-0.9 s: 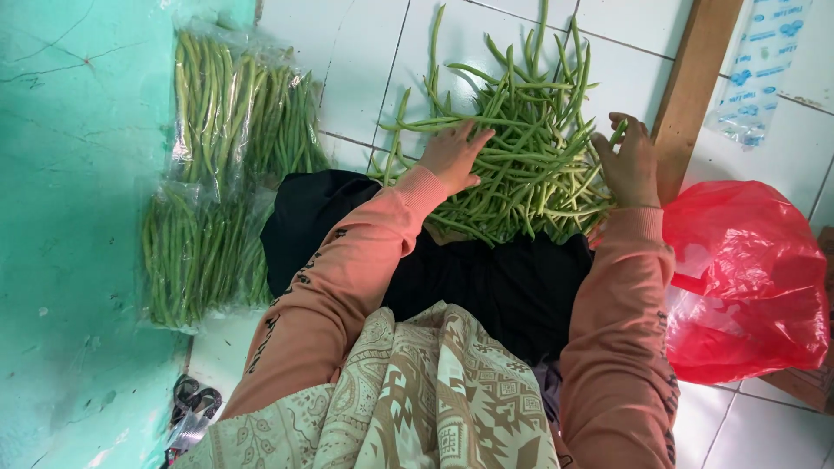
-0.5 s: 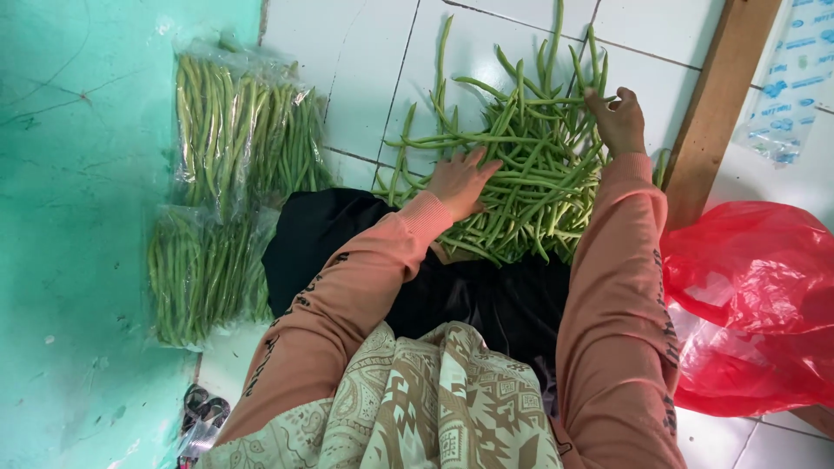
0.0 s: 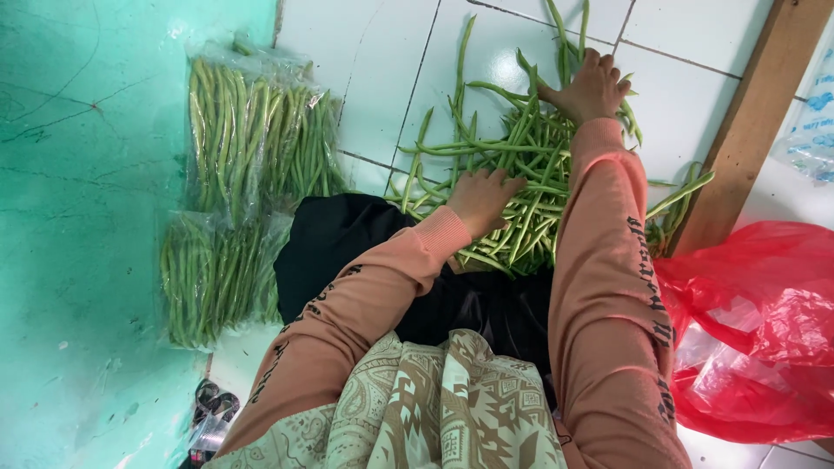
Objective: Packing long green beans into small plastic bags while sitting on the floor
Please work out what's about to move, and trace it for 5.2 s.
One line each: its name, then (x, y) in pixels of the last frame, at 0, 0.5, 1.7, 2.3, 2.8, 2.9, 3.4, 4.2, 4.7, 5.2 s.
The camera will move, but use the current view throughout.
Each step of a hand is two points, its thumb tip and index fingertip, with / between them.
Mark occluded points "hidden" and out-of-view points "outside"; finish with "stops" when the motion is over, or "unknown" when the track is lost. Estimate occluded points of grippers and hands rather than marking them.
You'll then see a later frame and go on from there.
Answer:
pile of loose green beans: (524, 176) (523, 178) (551, 191) (550, 187) (555, 189) (557, 192) (556, 188) (541, 187) stops
left hand: (507, 224)/(524, 180) (502, 223)/(521, 180) (503, 241)/(518, 176) (483, 194)/(511, 154) (498, 189)/(520, 153) (499, 199)/(522, 150) (500, 211)/(525, 157) (680, 424)/(722, 404) (657, 372)/(671, 360) (672, 389)/(686, 372)
right hand: (535, 88)/(589, 56) (518, 117)/(526, 123) (538, 273)/(576, 227) (620, 237)/(630, 210) (594, 229)/(622, 198) (649, 218)/(657, 201) (627, 242)/(654, 217) (638, 378)/(664, 369) (685, 403)/(689, 397) (716, 390)/(721, 394)

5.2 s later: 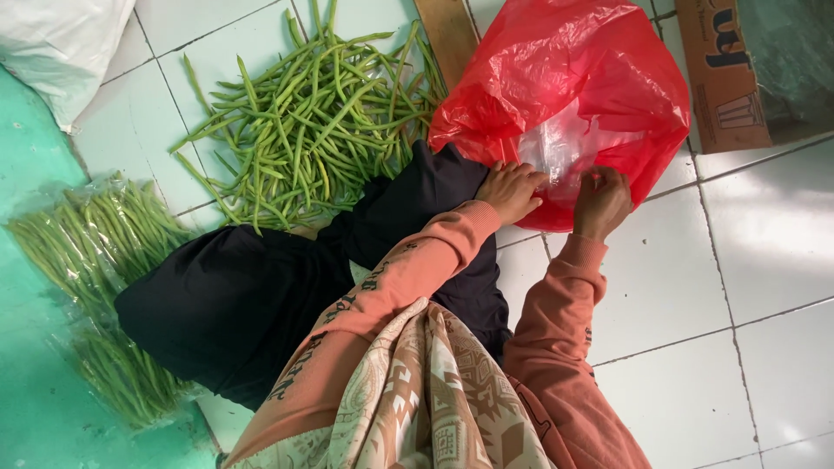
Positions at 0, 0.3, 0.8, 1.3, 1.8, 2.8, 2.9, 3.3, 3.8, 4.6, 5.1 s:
small clear plastic bag: (560, 156) (563, 181) (523, 183) (412, 217) (390, 271) (364, 234) (375, 227) (316, 237) (266, 255) (240, 225) (191, 182)
left hand: (540, 199)/(543, 177) (551, 156)/(526, 135) (488, 181)/(459, 128) (370, 233)/(366, 210) (347, 267)/(352, 251) (295, 237)/(301, 226) (297, 238)/(304, 227) (266, 240)/(217, 223) (292, 233)/(293, 230) (204, 219)/(209, 216) (148, 183)/(155, 169)
right hand: (587, 172)/(594, 173) (589, 184)/(594, 180) (567, 228)/(586, 212) (456, 222)/(478, 192) (354, 242)/(365, 243) (467, 210)/(478, 208) (456, 217)/(468, 218) (379, 231)/(387, 226) (303, 276)/(281, 257) (263, 205)/(248, 200) (298, 123)/(297, 117)

